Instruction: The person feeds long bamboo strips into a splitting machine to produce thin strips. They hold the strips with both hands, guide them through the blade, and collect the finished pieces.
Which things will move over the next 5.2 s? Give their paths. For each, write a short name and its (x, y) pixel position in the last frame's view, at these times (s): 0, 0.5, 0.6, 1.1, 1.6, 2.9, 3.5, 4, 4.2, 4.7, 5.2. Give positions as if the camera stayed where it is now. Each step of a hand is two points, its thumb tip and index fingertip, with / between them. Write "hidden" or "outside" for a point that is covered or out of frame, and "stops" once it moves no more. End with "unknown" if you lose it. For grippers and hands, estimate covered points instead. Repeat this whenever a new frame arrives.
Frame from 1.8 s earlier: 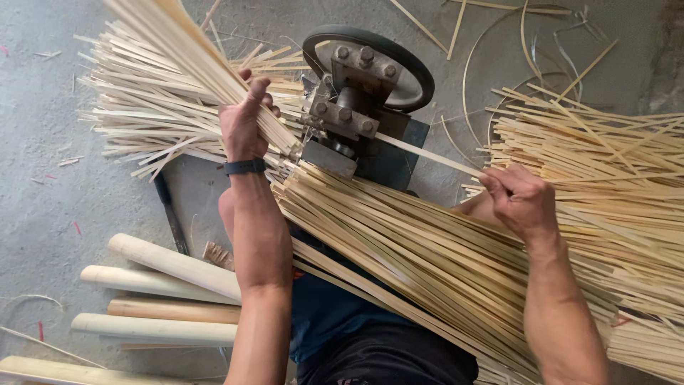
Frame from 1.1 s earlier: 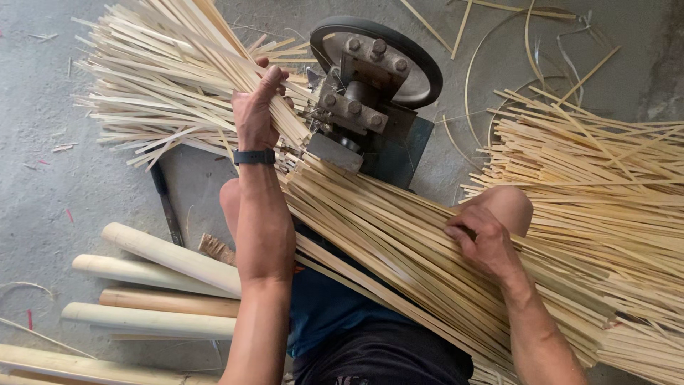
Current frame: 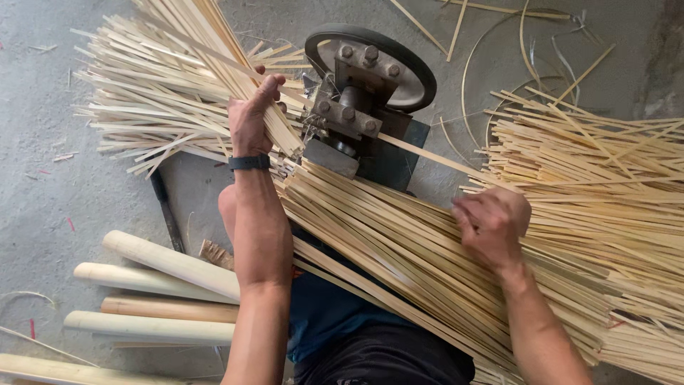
bundle of thin split bamboo strips: (227, 66) (216, 64) (212, 64) (188, 59) (224, 65) (223, 63) (210, 61) (172, 53) (190, 58) (221, 59) (211, 37)
single bamboo strip: hidden (449, 208) (450, 209) (494, 183) (333, 116) hidden hidden hidden hidden hidden hidden
single bamboo strip: hidden hidden hidden hidden hidden hidden hidden (484, 212) (538, 208) (431, 157) hidden
left hand: (273, 79)/(260, 67) (264, 78)/(254, 67) (259, 77)/(253, 66) (241, 77)/(237, 68) (270, 79)/(256, 65) (277, 81)/(273, 77) (253, 79)/(262, 83) (237, 75)/(245, 76) (249, 81)/(241, 70) (274, 85)/(271, 77) (271, 80)/(272, 81)
right hand: (452, 205)/(453, 199) (466, 222)/(477, 218) (472, 221)/(480, 218) (525, 195)/(533, 193) (483, 199)/(502, 182) (492, 194)/(504, 185) (485, 227)/(483, 221) (501, 222)/(501, 215) (534, 211)/(538, 208) (475, 180)/(478, 173) (456, 189)/(460, 188)

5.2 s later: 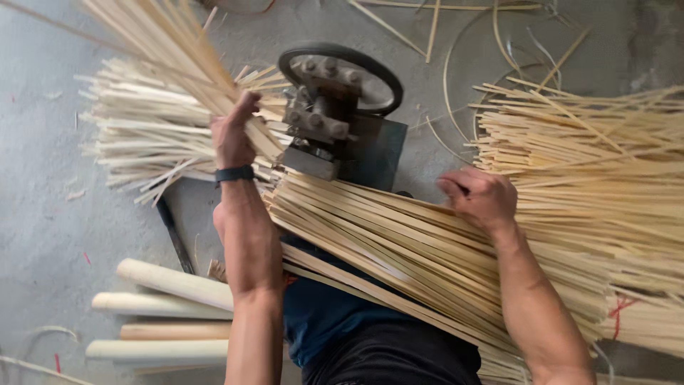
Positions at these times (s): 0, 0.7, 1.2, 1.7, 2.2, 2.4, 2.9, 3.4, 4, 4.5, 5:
bundle of thin split bamboo strips: (192, 62) (428, 65) (621, 167) (597, 190) stops
large bundle of long bamboo strips: (427, 257) (427, 257) (427, 257) (421, 245) (430, 232) (439, 228) (434, 227) (430, 229) (433, 225) (434, 233) (433, 228)
single bamboo strip: hidden hidden hidden hidden hidden hidden hidden hidden hidden (480, 193) (493, 174)
left hand: (250, 96)/(252, 97) (403, 161)/(408, 148) (476, 249)/(489, 182) (364, 261)/(400, 233) (382, 251)/(407, 204) (394, 257)/(416, 204) (394, 239)/(417, 191) (407, 232)/(407, 177) (419, 200)/(403, 181) (409, 202)/(402, 190) (262, 89)/(261, 88)
right hand: (438, 183)/(442, 181) (482, 166)/(489, 90) (592, 145)/(581, 144) (475, 200)/(501, 157) (420, 257)/(417, 214) (440, 257)/(425, 208) (442, 259)/(440, 194) (458, 238)/(444, 195) (442, 200)/(444, 195) (498, 198)/(502, 190) (538, 189)/(542, 191)

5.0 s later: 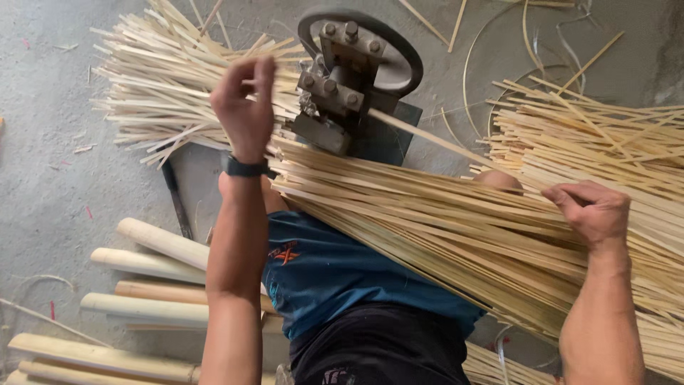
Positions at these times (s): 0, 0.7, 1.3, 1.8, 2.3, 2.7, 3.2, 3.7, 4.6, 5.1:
small bundle of thin split bamboo strips: hidden hidden (229, 67) (249, 59) (244, 61) (234, 64) (240, 55) (234, 55) (242, 62) (238, 55)
single bamboo strip: (502, 169) (291, 80) hidden hidden hidden hidden hidden hidden hidden hidden
single bamboo strip: hidden hidden (495, 177) (400, 125) (208, 57) hidden hidden hidden hidden hidden
single bamboo strip: hidden hidden hidden hidden hidden (521, 171) (388, 121) (212, 44) hidden hidden
single bamboo strip: hidden hidden hidden hidden hidden hidden hidden hidden (474, 150) (304, 88)
left hand: (267, 59)/(268, 58) (259, 53)/(270, 49) (212, 60)/(228, 42) (264, 53)/(272, 59) (248, 52)/(266, 53) (224, 57)/(245, 50) (253, 51)/(266, 61) (242, 52)/(257, 53) (259, 58)/(266, 65) (253, 52)/(266, 62)
right hand: (548, 188)/(552, 190) (446, 188)/(449, 177) (529, 183)/(530, 176) (458, 176)/(471, 156) (474, 200)/(471, 193) (528, 177)/(531, 173) (436, 171)/(439, 163) (455, 186)/(454, 177) (503, 166)/(506, 159) (435, 183)/(435, 180)

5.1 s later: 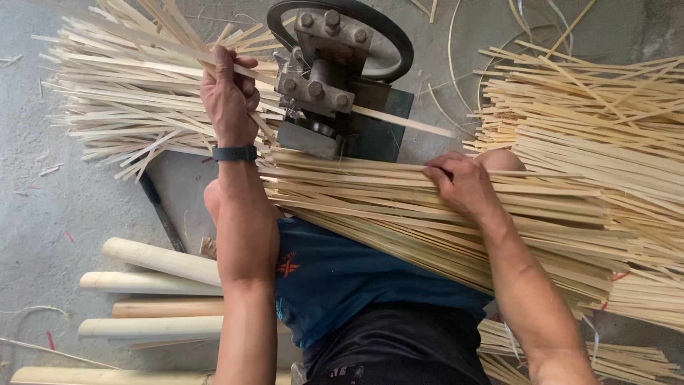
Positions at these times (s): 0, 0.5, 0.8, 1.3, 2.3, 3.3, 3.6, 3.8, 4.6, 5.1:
small bundle of thin split bamboo strips: (198, 53) (171, 64) (185, 60) (202, 58) (202, 60) (184, 59) (181, 63) (194, 60) stops
single bamboo strip: hidden (500, 159) (425, 133) (251, 74) hidden hidden hidden hidden hidden hidden
single bamboo strip: hidden hidden hidden hidden hidden hidden (516, 154) (431, 131) hidden hidden
single bamboo strip: hidden hidden hidden hidden hidden hidden hidden hidden (478, 157) (410, 126)
left hand: (215, 49)/(232, 58) (171, 63)/(197, 60) (201, 58)/(218, 59) (214, 50)/(231, 58) (228, 57)/(230, 59) (193, 53)/(213, 53) (197, 54)/(212, 57) (226, 56)/(224, 48) (211, 52)/(225, 59) (215, 57)/(221, 63)
right hand: (428, 171)/(428, 167) (511, 167)/(513, 159) (471, 149)/(473, 141) (426, 179)/(432, 174) (459, 149)/(464, 138) (498, 189)/(499, 184) (540, 159)/(537, 160) (492, 149)/(492, 143) (501, 166)/(500, 159) (459, 148)/(462, 135)

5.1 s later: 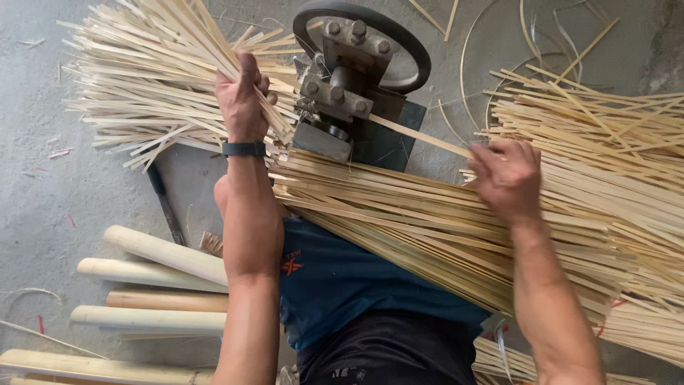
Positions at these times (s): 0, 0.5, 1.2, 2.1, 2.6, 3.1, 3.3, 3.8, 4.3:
small bundle of thin split bamboo strips: (219, 56) (233, 51) (210, 48) (216, 46) (201, 38) (215, 44) (219, 46) (210, 46) (207, 47)
single bamboo strip: (422, 137) (222, 59) hidden hidden hidden hidden hidden hidden hidden
single bamboo strip: hidden hidden hidden hidden (481, 194) (432, 142) (360, 116) hidden hidden
single bamboo strip: hidden hidden hidden hidden hidden hidden hidden (502, 176) (401, 129)
left hand: (240, 57)/(245, 62) (260, 50)/(261, 55) (227, 50)/(240, 54) (243, 46)/(248, 57) (222, 46)/(237, 49) (249, 53)/(243, 51) (250, 49)/(249, 51) (237, 47)/(239, 54) (234, 56)/(236, 53)
right hand: (468, 161)/(473, 149) (427, 183)/(433, 170) (484, 195)/(486, 193) (447, 181)/(453, 171) (491, 199)/(494, 192) (470, 161)/(471, 153) (441, 170)/(451, 161) (503, 177)/(507, 177) (433, 159)/(441, 144)

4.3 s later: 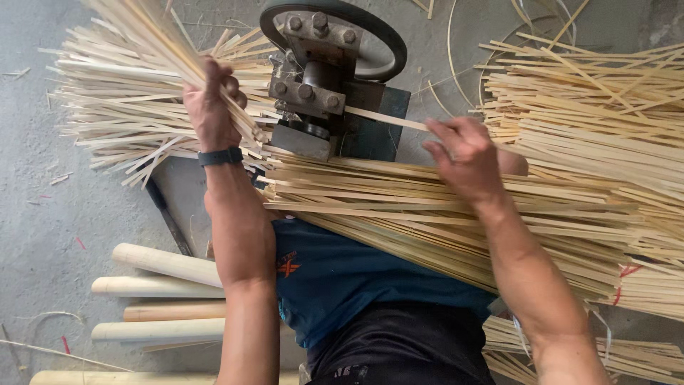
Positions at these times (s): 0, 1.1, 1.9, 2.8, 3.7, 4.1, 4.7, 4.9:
small bundle of thin split bamboo strips: (180, 59) (171, 63) (192, 58) (197, 61) (172, 66) (198, 63) (173, 63) (172, 67)
single bamboo strip: hidden hidden hidden hidden (404, 126) (260, 81) hidden hidden
single bamboo strip: hidden hidden hidden hidden hidden hidden (479, 168) (495, 149)
left hand: (207, 65)/(210, 61) (189, 62)/(200, 70) (211, 56)/(218, 60) (227, 59)/(221, 52) (197, 64)/(204, 68) (224, 56)/(219, 49) (192, 64)/(203, 55) (196, 66)/(200, 60)
right hand: (421, 144)/(427, 128) (469, 141)/(474, 137) (451, 184)/(455, 166) (421, 186)/(426, 171) (436, 149)/(441, 133) (426, 189)/(432, 182) (511, 170)/(509, 171) (526, 151)/(529, 155)

